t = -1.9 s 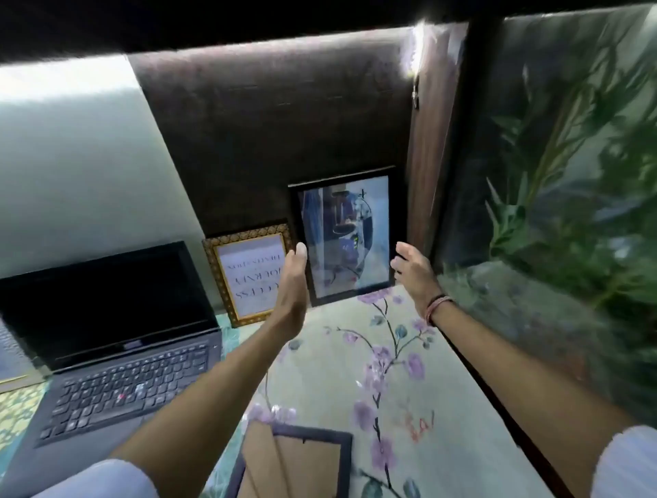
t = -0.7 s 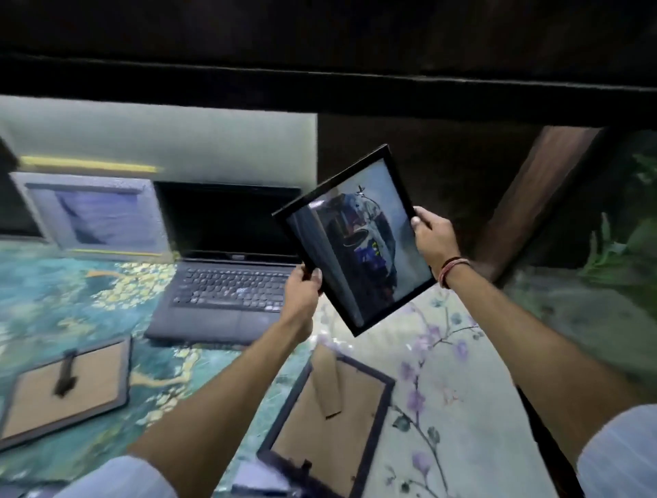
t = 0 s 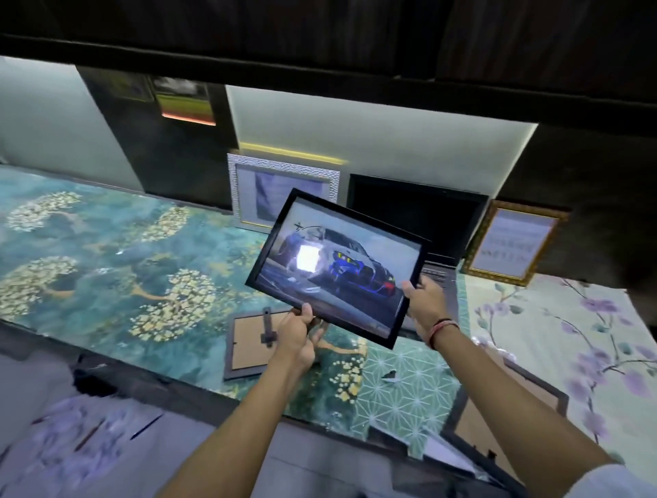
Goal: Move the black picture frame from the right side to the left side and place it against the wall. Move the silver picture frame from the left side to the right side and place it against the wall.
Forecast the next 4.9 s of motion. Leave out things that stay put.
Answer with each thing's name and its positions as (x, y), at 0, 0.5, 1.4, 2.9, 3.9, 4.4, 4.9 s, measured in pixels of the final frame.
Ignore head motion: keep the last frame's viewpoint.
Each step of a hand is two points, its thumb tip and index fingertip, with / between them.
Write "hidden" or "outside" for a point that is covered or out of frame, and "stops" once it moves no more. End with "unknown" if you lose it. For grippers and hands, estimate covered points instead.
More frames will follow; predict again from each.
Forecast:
black frame with car picture: (338, 267) (313, 286) (283, 279) (301, 278) stops
silver textured picture frame: (281, 191) (281, 191) (281, 191) (324, 219) (616, 291) (591, 251) (587, 253)
left hand: (310, 309)/(313, 307) (239, 295)/(252, 289) (218, 282)/(215, 282) (265, 231)/(266, 230) (573, 295)/(575, 294) (567, 270)/(560, 261) (571, 262)/(570, 260)
right hand: (401, 285)/(396, 281) (371, 289)/(368, 297) (332, 281)/(336, 286) (388, 197)/(391, 195) outside outside outside

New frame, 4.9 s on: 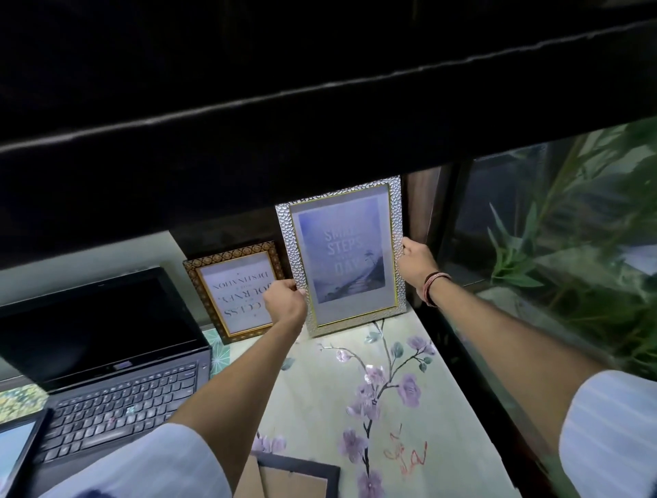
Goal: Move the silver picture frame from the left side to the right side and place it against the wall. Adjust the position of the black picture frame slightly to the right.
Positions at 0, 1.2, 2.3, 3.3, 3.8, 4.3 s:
black frame with car picture: (12, 452) (12, 452) outside outside outside outside
left hand: (301, 291)/(302, 288) (218, 352)/(220, 344) outside outside outside outside/(13, 425)
right hand: (401, 262)/(393, 250) (267, 338)/(257, 333) outside outside/(23, 354) outside/(11, 384) (24, 401)/(42, 401)

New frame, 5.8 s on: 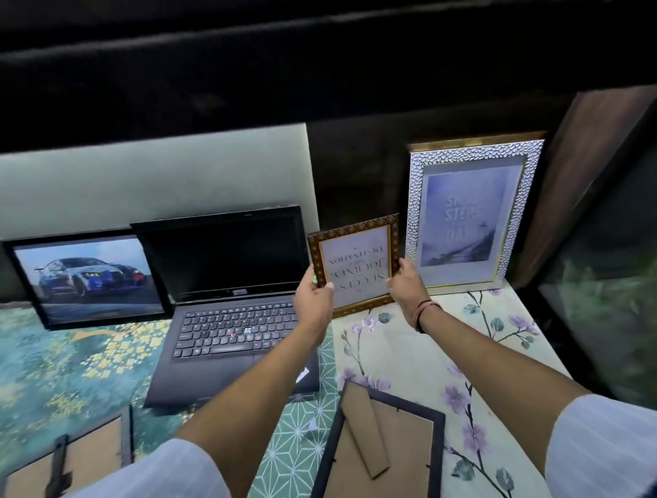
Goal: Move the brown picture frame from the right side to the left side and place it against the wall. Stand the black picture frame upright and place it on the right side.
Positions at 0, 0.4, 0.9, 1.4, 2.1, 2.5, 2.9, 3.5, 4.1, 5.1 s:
gold-brown "Success" picture frame: (356, 265) (283, 283) (111, 316) (25, 334) outside (14, 289) (18, 287) (18, 284) (15, 297) (15, 297)
dark "Stay Focused" picture frame: (382, 450) (382, 450) (382, 450) hidden hidden hidden hidden hidden hidden (373, 486)
left hand: (331, 286)/(329, 266) (249, 315)/(251, 320) (46, 393)/(47, 390) outside outside outside outside outside (18, 344)/(34, 329) (315, 461)/(335, 460)
right hand: (390, 283)/(389, 261) (335, 277)/(358, 264) (125, 317)/(104, 321) outside outside outside outside outside (29, 328)/(44, 324) (357, 462)/(384, 442)

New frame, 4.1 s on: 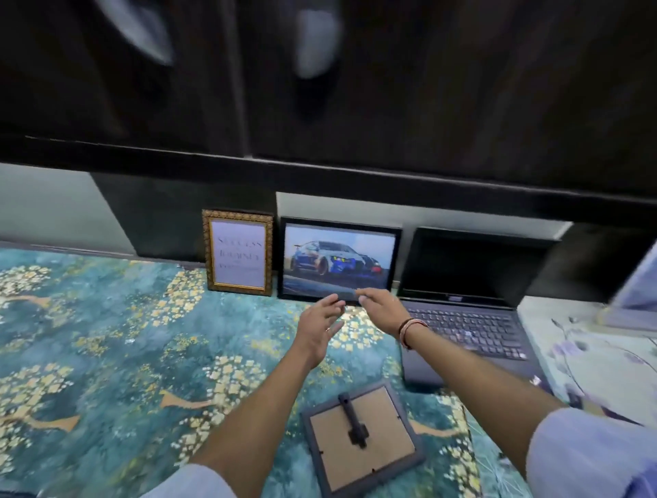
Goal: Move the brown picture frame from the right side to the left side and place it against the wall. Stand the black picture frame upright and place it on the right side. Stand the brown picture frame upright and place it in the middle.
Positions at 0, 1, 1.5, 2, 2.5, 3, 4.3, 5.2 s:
dark "Stay Focused" picture frame: hidden (617, 480) outside outside (629, 390) (645, 397) stops
brown "Great Things" picture frame: (361, 437) (361, 437) (361, 437) (361, 437) (361, 437) (361, 437) (372, 436) (360, 380)
left hand: (338, 311)/(339, 299) (603, 456)/(613, 458) (587, 461)/(605, 422) (636, 405)/(634, 398) (620, 393)/(611, 384) (576, 428)/(570, 405) (328, 433)/(317, 438) (302, 398)/(315, 399)
right hand: (362, 300)/(354, 298) (622, 464)/(632, 452) outside outside outside/(649, 385) outside (424, 442)/(426, 441) (418, 338)/(402, 369)

